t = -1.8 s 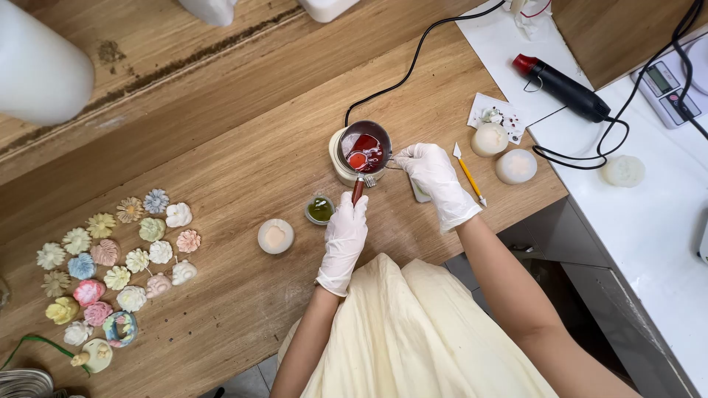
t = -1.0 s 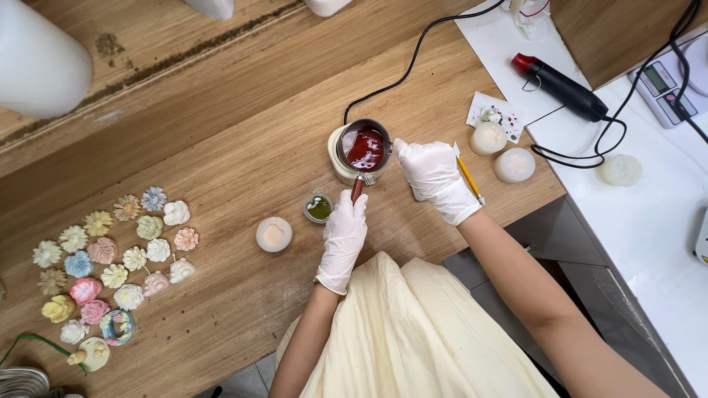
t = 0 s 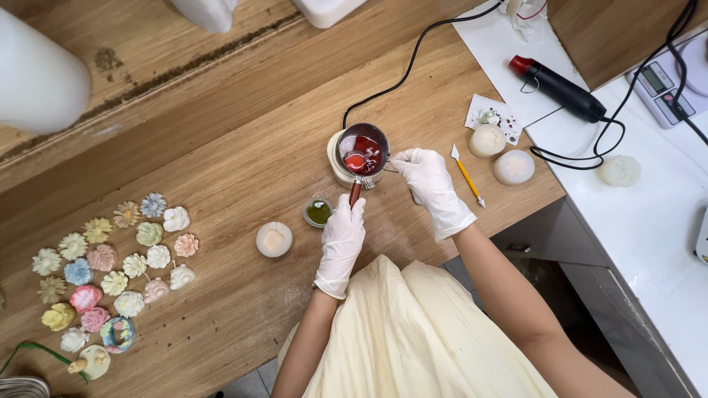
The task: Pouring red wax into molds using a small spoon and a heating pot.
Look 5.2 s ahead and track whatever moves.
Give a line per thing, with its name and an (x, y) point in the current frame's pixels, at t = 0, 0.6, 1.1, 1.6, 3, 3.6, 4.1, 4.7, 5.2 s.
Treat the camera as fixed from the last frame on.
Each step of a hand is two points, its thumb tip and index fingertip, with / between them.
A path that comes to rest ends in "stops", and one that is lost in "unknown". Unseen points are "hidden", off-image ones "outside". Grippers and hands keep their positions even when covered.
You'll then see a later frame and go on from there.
small metal spoon with wire handle: (355, 161) (366, 138) (364, 152) (367, 164) stops
left hand: (362, 202)/(351, 204) (363, 201)/(353, 205) (364, 197)/(362, 206) (358, 200)/(356, 195) (331, 193)/(317, 159) (282, 213)/(259, 192) (151, 219)/(121, 209) (59, 116)/outside (74, 125)/outside
right hand: (392, 161)/(391, 166) (401, 161)/(400, 149) (395, 158)/(396, 155) (398, 169)/(398, 162) unknown

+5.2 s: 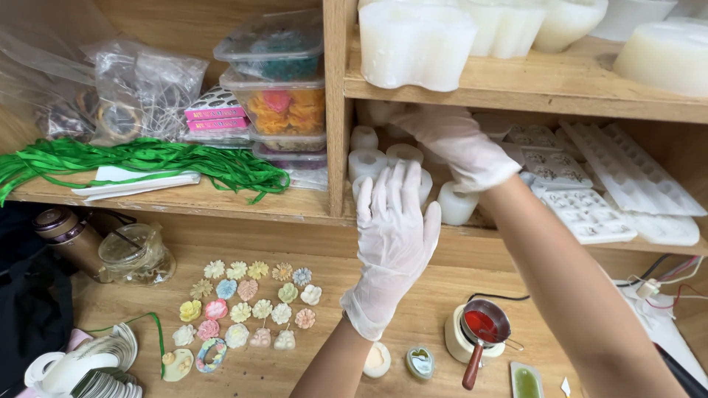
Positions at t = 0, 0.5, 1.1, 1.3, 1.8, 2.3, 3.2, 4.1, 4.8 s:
egg-shaped cream silicone mold: (383, 112) (441, 212) (419, 262) (410, 278) (392, 284) (391, 284) (427, 281) (378, 299) (383, 299)
round white silicone mold with hexagonal opening: (405, 155) (405, 155) (405, 155) (405, 155) (405, 155) (443, 143) (476, 248) (427, 293) (433, 297)
left hand: (435, 205)/(414, 165) (446, 238)/(415, 184) (453, 274)/(413, 218) (445, 286)/(408, 244) (429, 295)/(399, 258) (428, 295)/(397, 254) (468, 296)/(434, 243) (420, 307)/(395, 275) (421, 305)/(396, 274)
right hand: (392, 115)/(393, 98) (451, 244)/(463, 206) (457, 287)/(452, 245) (462, 188)/(452, 167) (429, 174)/(398, 130) (449, 175)/(437, 113) (475, 287)/(498, 210) (537, 343)/(562, 296) (453, 219)/(520, 158)

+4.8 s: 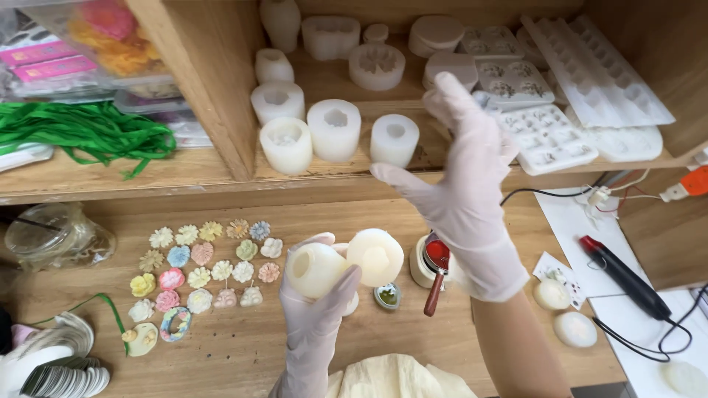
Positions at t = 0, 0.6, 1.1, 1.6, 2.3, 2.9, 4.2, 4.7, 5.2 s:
egg-shaped cream silicone mold: (316, 270) (315, 264) (314, 264) (307, 270) (316, 269) (331, 267) (308, 269) (305, 266) (310, 253)
round white silicone mold with hexagonal opening: (374, 256) (374, 249) (376, 251) (369, 255) (381, 259) (401, 261) (362, 255) (358, 252) (366, 238)
white cylindrical silicone mold with small round opening: (394, 140) (419, 157) (477, 164) (410, 133) (399, 124) stops
wide white silicone mold with petal-shaped opening: (334, 129) (334, 129) (334, 129) (334, 129) (334, 129) (334, 129) (334, 129) (364, 130) (407, 149)
left hand: (358, 270)/(330, 239) (358, 265)/(329, 236) (359, 266)/(330, 237) (347, 271)/(320, 240) (354, 274)/(330, 240) (372, 274)/(347, 239) (350, 268)/(322, 238) (347, 265)/(318, 238) (353, 255)/(323, 227)
right hand: (378, 170)/(442, 82) (400, 184)/(465, 150) (460, 186)/(538, 157) (388, 159)/(439, 116) (626, 293)/(674, 295) (613, 390)/(679, 374) (367, 142)/(425, 62) (344, 163)/(395, 84) (376, 184)/(453, 124)

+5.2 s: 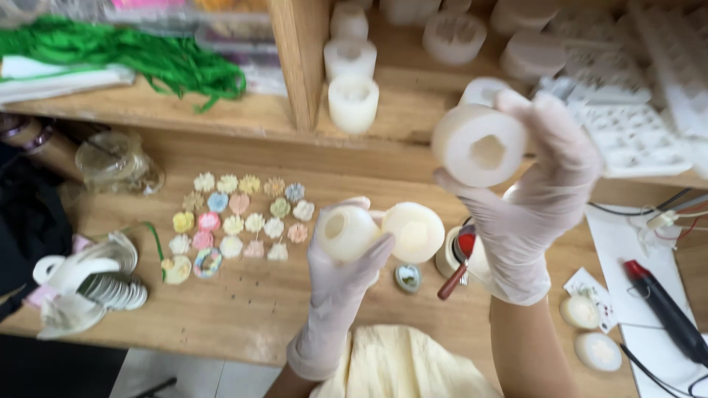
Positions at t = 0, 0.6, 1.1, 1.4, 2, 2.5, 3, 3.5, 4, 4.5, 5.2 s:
small metal pot with wooden handle: (466, 243) (466, 243) (466, 243) (466, 243) (466, 243) (466, 243) (466, 243) (466, 243) (466, 243) (466, 243) (473, 223)
small metal spoon with wire handle: (493, 231) (493, 231) (493, 231) (493, 231) (493, 231) (493, 231) (493, 231) (493, 231) (493, 231) (493, 231) (471, 223)
egg-shaped cream silicone mold: (347, 233) (390, 243) (440, 258) (460, 280) (463, 311) (468, 303) (465, 293) (446, 297) (434, 296) stops
round white silicone mold with hexagonal opening: (413, 232) (451, 244) (492, 266) (506, 294) (503, 330) (504, 318) (496, 300) (475, 277) (457, 279) stops
wide white silicone mold with petal-shaped opening: (480, 147) (512, 258) (549, 282) (560, 308) (526, 332) (474, 305) (473, 313) stops
left hand: (391, 243)/(364, 209) (435, 253)/(405, 216) (477, 278)/(452, 237) (493, 304)/(475, 270) (490, 333)/(474, 306) (492, 319)/(474, 300) (488, 300)/(470, 288) (458, 314)/(447, 291) (432, 309)/(439, 282) (421, 288)/(406, 279) (461, 263)/(454, 264)
right hand: (433, 177)/(542, 127) (483, 276)/(549, 239) (511, 297)/(581, 267) (528, 322)/(582, 285) (507, 340)/(530, 319) (473, 312)/(481, 294) (505, 329)/(511, 279) (469, 286)/(478, 268) (457, 296)/(464, 267) (482, 254)/(498, 240) (504, 228)/(496, 225)

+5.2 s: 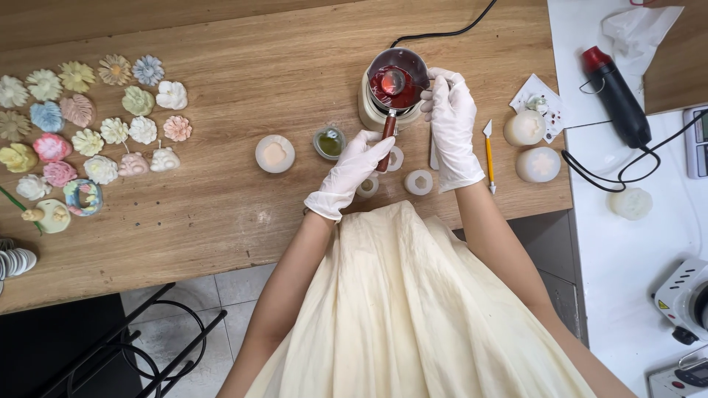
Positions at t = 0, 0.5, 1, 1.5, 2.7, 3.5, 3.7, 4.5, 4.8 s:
small metal pot with wooden handle: (397, 80) (412, 76) stops
small metal spoon with wire handle: (393, 82) (399, 87) (423, 62) (410, 76) (398, 86) (406, 77) (412, 65) (412, 58) (416, 54)
round white silicone mold with hexagonal opening: (394, 158) (394, 158) (394, 158) (394, 157) (343, 128) (360, 97) (367, 92) (390, 77) (391, 76)
left hand: (390, 138)/(387, 138) (367, 156)/(368, 134) (392, 179)/(382, 146) (397, 170)/(386, 148) (370, 138)/(337, 113) (384, 110)/(355, 85) (391, 103)/(361, 79) (414, 90)/(383, 61) (416, 90)/(382, 61)
right hand: (438, 77)/(430, 74) (443, 79)/(433, 77) (453, 81)/(449, 64) (455, 75)/(444, 68) (448, 64)/(436, 69) (474, 53)/(456, 57) (488, 40)/(467, 47) (489, 25)/(467, 32) (480, 31)/(465, 30)

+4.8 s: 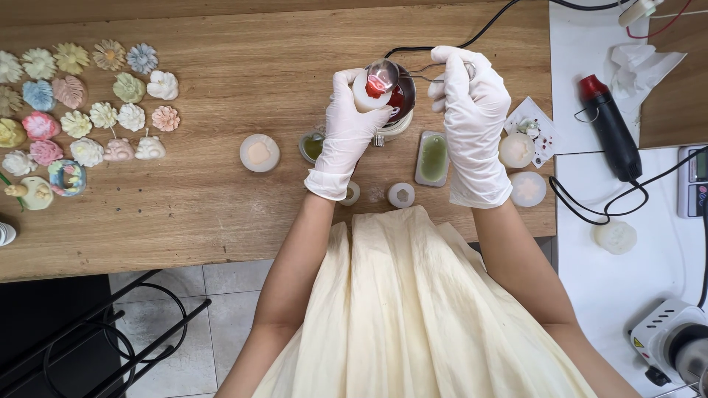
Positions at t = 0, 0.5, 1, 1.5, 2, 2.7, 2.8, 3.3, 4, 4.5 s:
small metal spoon with wire handle: (383, 76) (378, 71) (396, 60) (382, 94) (375, 105) (377, 102) (378, 101) (385, 83) (396, 70) (394, 74)
round white silicone mold with hexagonal opening: (371, 92) (371, 90) (357, 93) (328, 100) (330, 101) (331, 104) stops
left hand: (395, 107)/(363, 76) (393, 106)/(365, 74) (381, 110)/(351, 80) (356, 113)/(325, 89) (356, 115)/(325, 91) (358, 116)/(328, 93) stops
right hand: (452, 59)/(439, 56) (427, 90)/(421, 72) (488, 60)/(467, 57) (430, 82)/(419, 80) (427, 86)/(416, 88) (432, 82)/(419, 86) (430, 82)/(418, 85) (418, 90)/(414, 78) (430, 102)/(428, 84) (427, 104)/(424, 85)

